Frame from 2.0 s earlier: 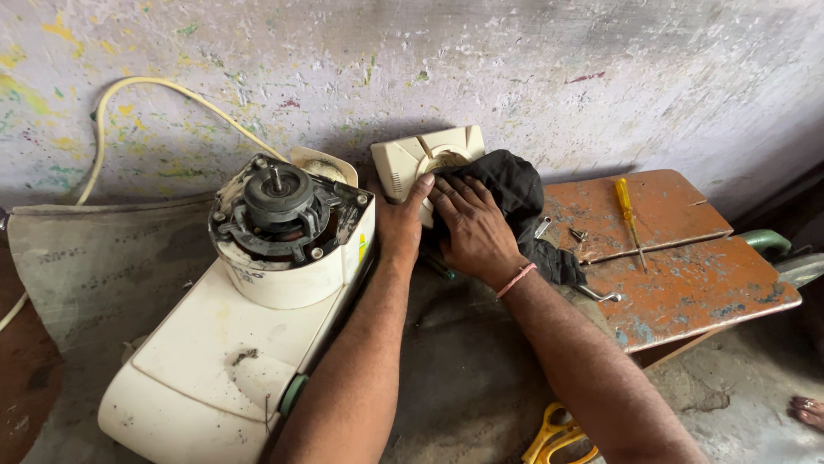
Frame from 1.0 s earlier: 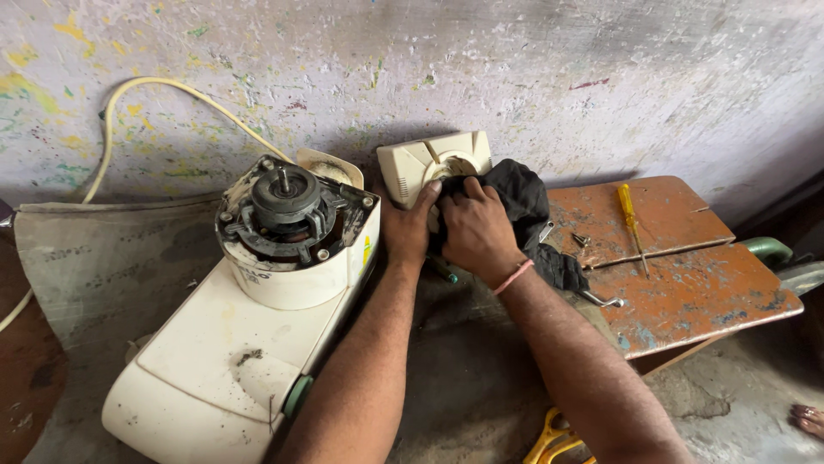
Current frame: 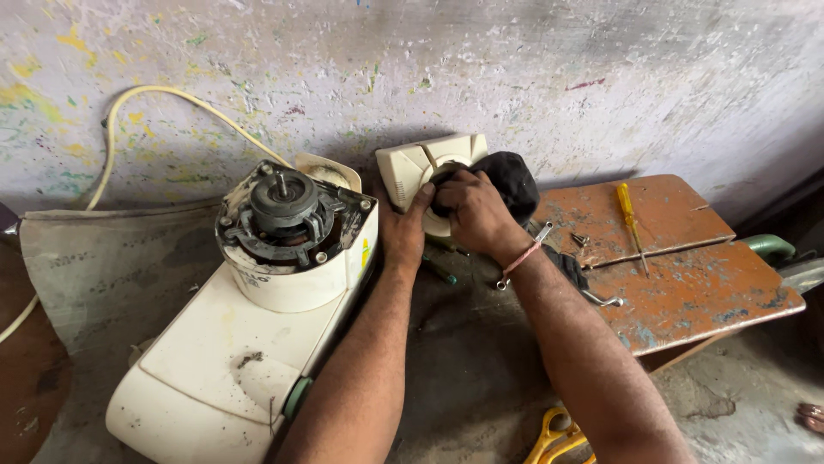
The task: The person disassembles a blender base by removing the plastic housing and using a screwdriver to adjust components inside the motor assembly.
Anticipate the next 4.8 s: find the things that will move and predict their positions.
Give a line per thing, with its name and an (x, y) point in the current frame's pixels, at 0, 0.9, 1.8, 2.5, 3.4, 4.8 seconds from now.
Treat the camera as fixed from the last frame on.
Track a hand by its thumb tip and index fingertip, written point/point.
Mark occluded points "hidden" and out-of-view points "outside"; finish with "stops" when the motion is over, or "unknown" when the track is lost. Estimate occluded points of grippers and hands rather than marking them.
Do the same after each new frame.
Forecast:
black cloth: (505, 183) (509, 191) (512, 189) (525, 152) (515, 181) (515, 184)
right hand: (450, 212)/(439, 207) (462, 201)/(454, 177) (456, 198)/(456, 180) (527, 164)/(531, 142) (461, 208)/(460, 200) (464, 203)/(448, 180)

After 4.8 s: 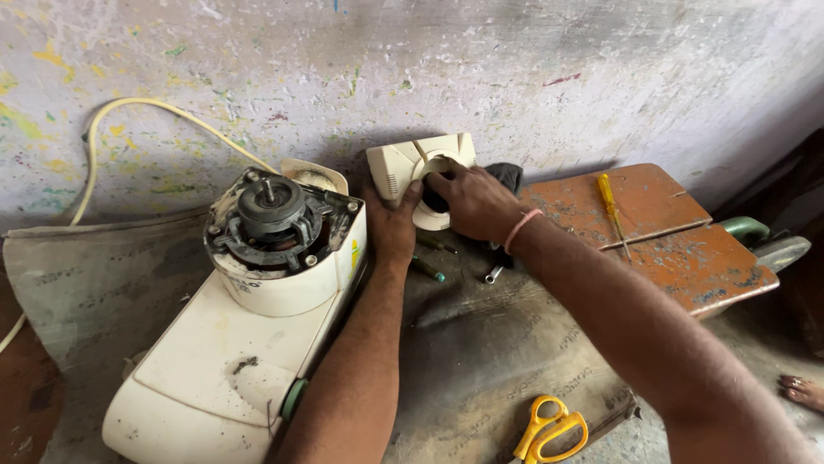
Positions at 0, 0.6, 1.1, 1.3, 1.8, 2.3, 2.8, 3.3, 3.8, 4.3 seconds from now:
cream plastic housing cover: (421, 175) (427, 178) (419, 175) (420, 177) (421, 174) (431, 172) (439, 175) (462, 158) (449, 171) (413, 176)
black cloth: (497, 179) (504, 167) (485, 179) (486, 179) (484, 171) (510, 196) (515, 191) (523, 171) (511, 159) (488, 171)
left hand: (418, 186)/(382, 168) (413, 185)/(376, 167) (411, 185)/(380, 168) (409, 185)/(381, 165) (412, 182)/(385, 166) (427, 182)/(389, 162) (440, 188)/(391, 164) (466, 196)/(392, 149) (454, 205)/(404, 155) (430, 192)/(373, 168)
right hand: (449, 200)/(432, 179) (505, 182)/(512, 161) (440, 213)/(428, 204) (448, 205)/(432, 204) (447, 207)/(428, 190) (447, 198)/(451, 192) (536, 176)/(533, 162) (494, 182)/(522, 159) (491, 178)/(520, 153) (478, 196)/(485, 166)

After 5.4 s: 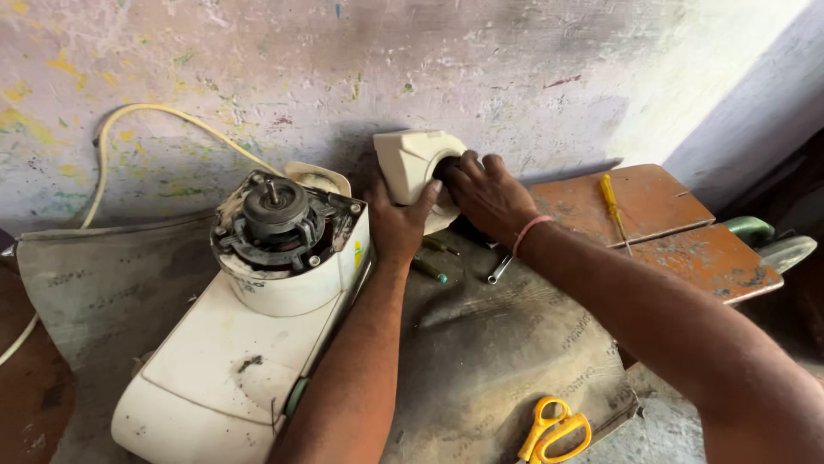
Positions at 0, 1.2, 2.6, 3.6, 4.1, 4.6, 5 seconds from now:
black cloth: (453, 174) (486, 192) (490, 199) (483, 185) (484, 185) (476, 186) (477, 179)
right hand: (470, 202)/(460, 185) (449, 231)/(450, 180) (447, 218)/(445, 177) (461, 221)/(446, 187) (448, 215)/(451, 203) (486, 195)/(479, 181) (454, 223)/(459, 184)

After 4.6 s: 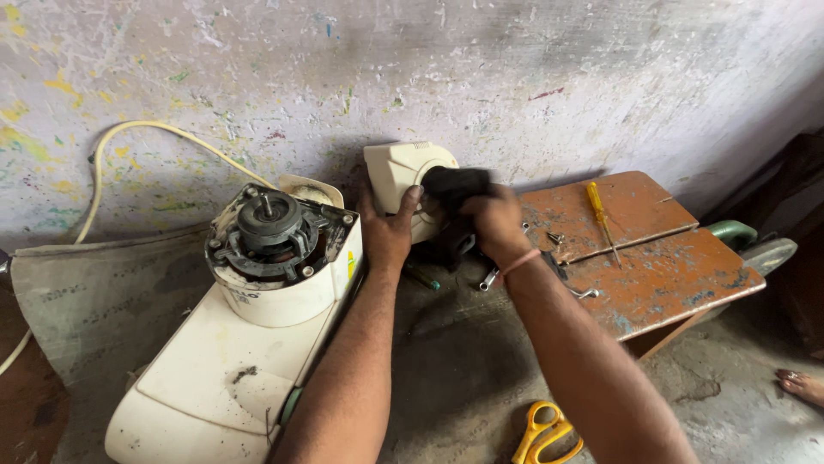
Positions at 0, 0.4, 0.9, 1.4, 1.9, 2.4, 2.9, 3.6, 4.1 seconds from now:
black cloth: (457, 195) (457, 188) (452, 193) (451, 186) (456, 187) (481, 202) (444, 199) (466, 214) (439, 232)
right hand: (467, 202)/(459, 189) (437, 230)/(440, 193) (443, 232)/(425, 197) (447, 221)/(433, 193) (435, 221)/(434, 195) (492, 190)/(484, 180) (433, 203)/(429, 185) (471, 204)/(452, 187) (437, 215)/(427, 198)

